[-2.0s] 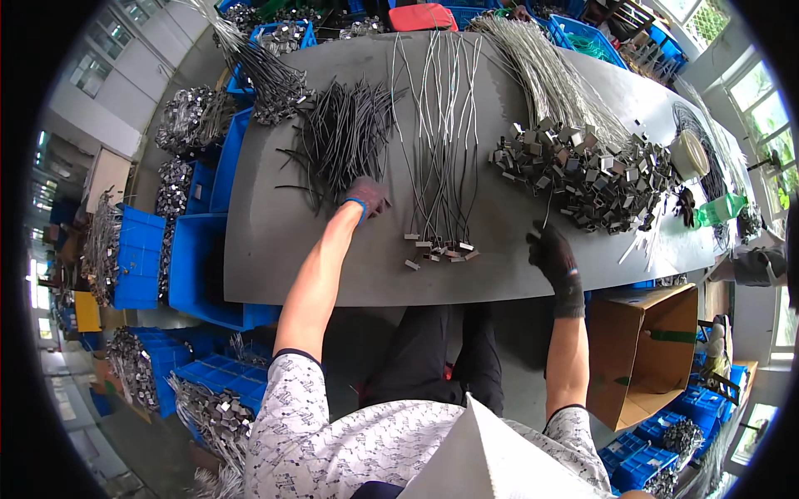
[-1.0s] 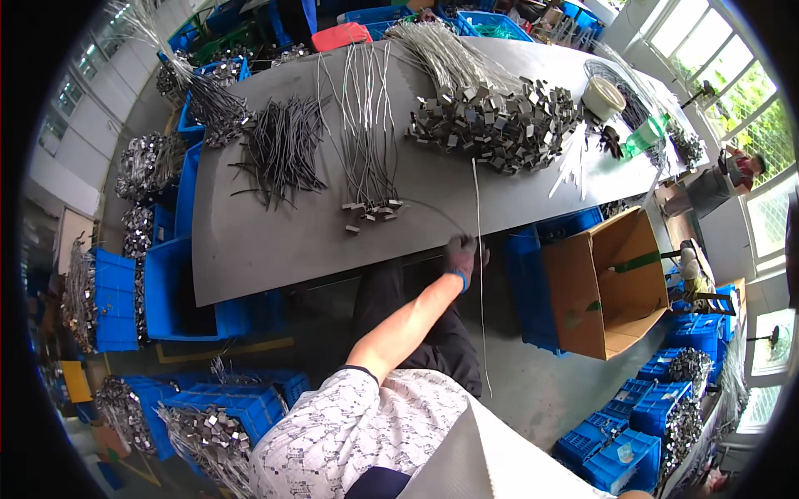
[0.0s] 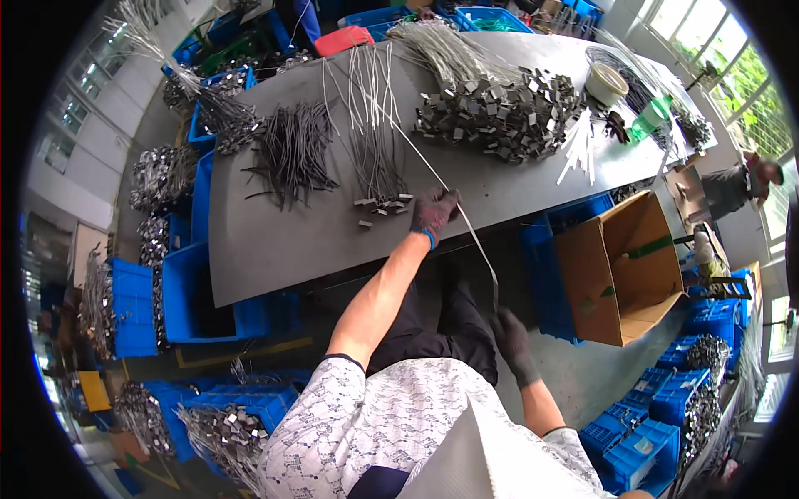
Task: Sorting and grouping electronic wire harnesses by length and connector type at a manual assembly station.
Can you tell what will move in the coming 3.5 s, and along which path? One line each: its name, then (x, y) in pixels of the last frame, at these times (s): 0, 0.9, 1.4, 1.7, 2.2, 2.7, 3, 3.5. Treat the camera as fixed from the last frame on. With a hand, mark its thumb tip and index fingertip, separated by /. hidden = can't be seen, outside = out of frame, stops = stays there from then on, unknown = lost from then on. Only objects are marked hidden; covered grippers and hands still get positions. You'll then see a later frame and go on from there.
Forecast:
silver wire with metal connector: (454, 203) (436, 230) (412, 157) (408, 127) hidden hidden hidden hidden
thin black sleeve tube: (416, 152) (342, 129) (428, 189) (413, 155) hidden hidden hidden hidden
silver wire with metal connector: hidden hidden hidden hidden hidden (488, 220) (517, 279) (477, 250)
thin black sleeve tube: hidden hidden hidden hidden hidden (292, 200) (325, 185) (406, 154)
left hand: (457, 191)/(458, 203) (390, 172)/(395, 172) (452, 238)/(452, 238) (412, 194)/(414, 204) (349, 181)/(337, 188) (326, 204)/(329, 206) (398, 210)/(400, 209) (436, 164)/(436, 166)
right hand: (495, 319)/(498, 314) (498, 336)/(498, 333) (464, 227)/(452, 227) (450, 188)/(460, 175) (484, 146)/(491, 140) (500, 325)/(497, 325) (522, 418)/(521, 417) (517, 395)/(516, 392)

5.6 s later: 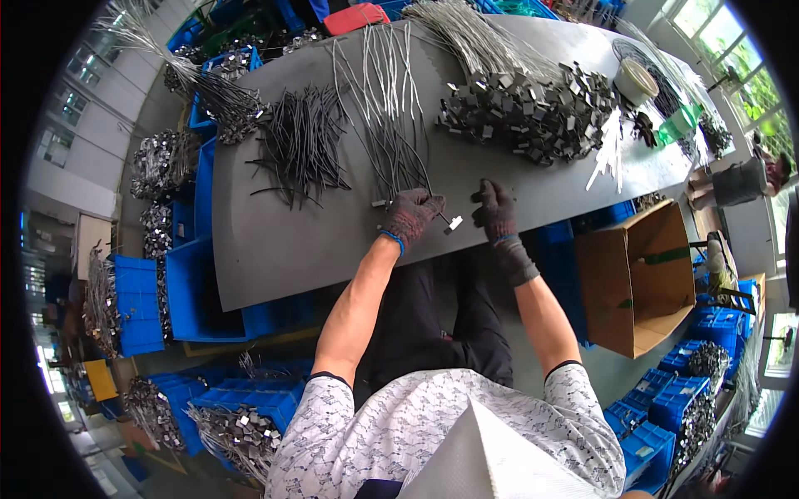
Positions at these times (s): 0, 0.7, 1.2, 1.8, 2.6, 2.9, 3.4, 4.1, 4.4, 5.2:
silver wire with metal connector: hidden (494, 137) (525, 228) (514, 245) (495, 253) (498, 281) (503, 262) (437, 138) (415, 130) hidden
thin black sleeve tube: hidden hidden hidden (490, 209) (444, 168) (421, 149) (475, 180) (466, 188) (424, 171) hidden
left hand: (442, 200)/(437, 209) (339, 179)/(329, 183) (360, 205)/(360, 208) (510, 227)/(508, 227) (490, 213)/(490, 216) (444, 163)/(446, 168) (492, 228)/(493, 229) (493, 252)/(493, 251) (444, 200)/(444, 212) (343, 187)/(332, 193)
right hand: (479, 194)/(483, 180) (488, 152)/(493, 149) (539, 351)/(538, 346) (513, 404)/(514, 399) (522, 404)/(522, 399) (530, 414)/(530, 410) (521, 402)/(520, 397) (489, 255)/(495, 237) (478, 216)/(476, 205) (467, 161)/(471, 134)

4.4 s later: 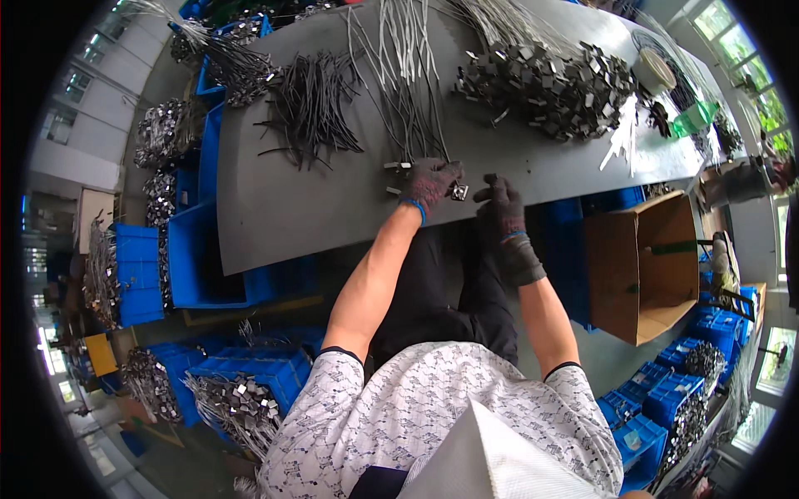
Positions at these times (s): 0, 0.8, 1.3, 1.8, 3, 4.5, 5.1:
silver wire with metal connector: hidden hidden (515, 129) (533, 232) (532, 235) (502, 234) (469, 103)
thin black sleeve tube: hidden hidden hidden hidden hidden (461, 116) (486, 156)
left hand: (459, 166)/(459, 178) (353, 151)/(342, 157) (347, 178)/(340, 173) (364, 156)/(361, 157) (373, 156)/(374, 164) (496, 159)/(497, 161) (499, 220)/(498, 221)
right hand: (493, 184)/(491, 174) (483, 130)/(489, 104) (487, 154)/(487, 147) (531, 389)/(532, 388) (539, 393)/(540, 387) (526, 391)/(525, 391) (496, 226)/(503, 211)

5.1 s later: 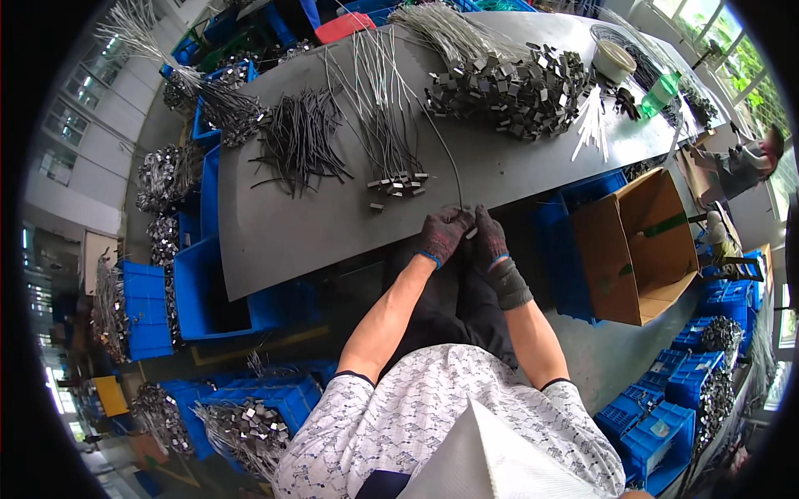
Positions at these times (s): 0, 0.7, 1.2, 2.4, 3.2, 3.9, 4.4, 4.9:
silver wire with metal connector: hidden hidden hidden (491, 252) (490, 230) (475, 223) (483, 245) (432, 109)
thin black sleeve tube: hidden hidden hidden hidden (360, 188) (383, 128) (427, 131) (453, 158)
left hand: (472, 215)/(472, 218) (358, 166)/(356, 170) (343, 179)/(336, 185) (324, 213)/(327, 215) (355, 213)/(347, 211) (420, 139)/(424, 142) (447, 159)/(447, 163) (478, 207)/(477, 211)
right hand: (469, 222)/(474, 208) (500, 91)/(510, 87) (509, 113)/(523, 118) (529, 396)/(531, 396) (541, 368)/(540, 367) (546, 351)/(544, 349) (550, 373)/(547, 371) (490, 221)/(486, 215)

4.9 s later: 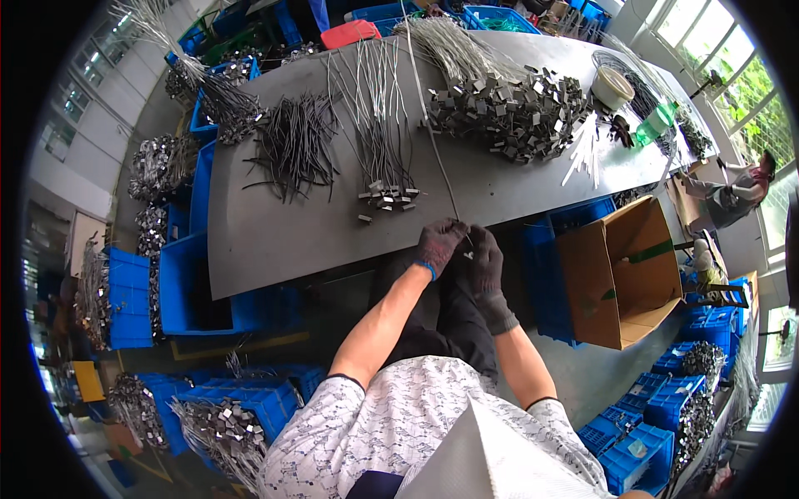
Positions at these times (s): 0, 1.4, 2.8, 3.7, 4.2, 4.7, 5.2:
silver wire with metal connector: hidden (527, 148) (473, 263) (412, 120) hidden hidden hidden
thin black sleeve tube: hidden hidden (368, 114) (431, 166) hidden hidden hidden
silver wire with metal connector: hidden hidden hidden hidden hidden (511, 146) (518, 256)
left hand: (465, 225)/(464, 229) (334, 196)/(330, 197) (418, 134)/(424, 139) (448, 212)/(446, 216) (370, 169)/(368, 171) (341, 177)/(337, 180) (344, 181)/(345, 183)
right hand: (477, 241)/(473, 234) (520, 165)/(518, 162) (526, 395)/(525, 394) (458, 206)/(449, 210) (501, 167)/(512, 159) (499, 158)/(492, 164) (524, 389)/(525, 387)

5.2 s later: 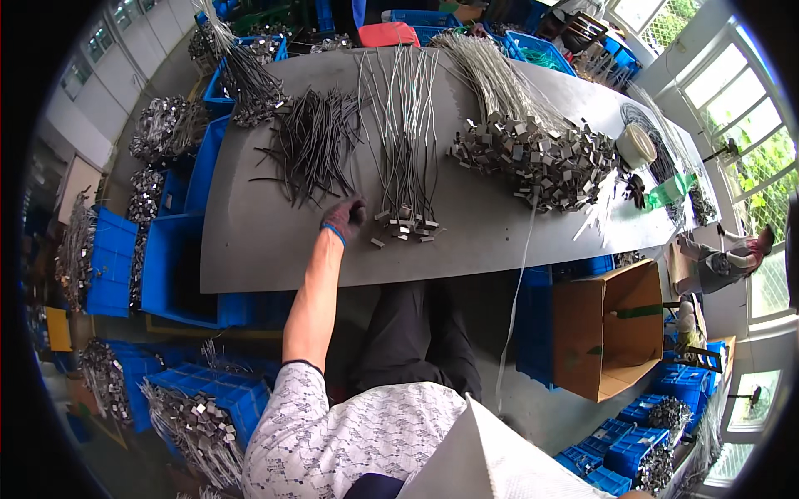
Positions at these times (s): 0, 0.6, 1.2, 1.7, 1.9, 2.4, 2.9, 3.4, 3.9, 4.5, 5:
silver wire with metal connector: (516, 297) (466, 305) (461, 283) (479, 304) (475, 302) (472, 173) (418, 160) hidden hidden hidden hidden
thin black sleeve tube: hidden (464, 224) (440, 241) (372, 133) (451, 179) (478, 209) (431, 205) hidden hidden hidden hidden
bundle of sleeved wires with connectors: (406, 143) (406, 143) (406, 143) (406, 143) (406, 143) (406, 143) (406, 143) (406, 143) (398, 148) (426, 182) (427, 192)
left hand: (358, 199)/(358, 201) (492, 244)/(493, 246) (462, 255)/(464, 258) (446, 179)/(450, 183) (458, 209)/(459, 212) (484, 253)/(484, 256) (448, 248)/(445, 248) (385, 188)/(373, 187) (398, 212)/(396, 211) (424, 241)/(419, 234) (393, 242)/(390, 238)
right hand: (503, 425)/(503, 423) (490, 417)/(488, 413) (499, 421)/(497, 413) (507, 433)/(505, 428) (504, 433)/(502, 427) (491, 338)/(493, 328) (465, 241)/(447, 239) (439, 183)/(453, 181) (390, 174)/(394, 184) (426, 228)/(431, 224) (433, 233)/(437, 242)

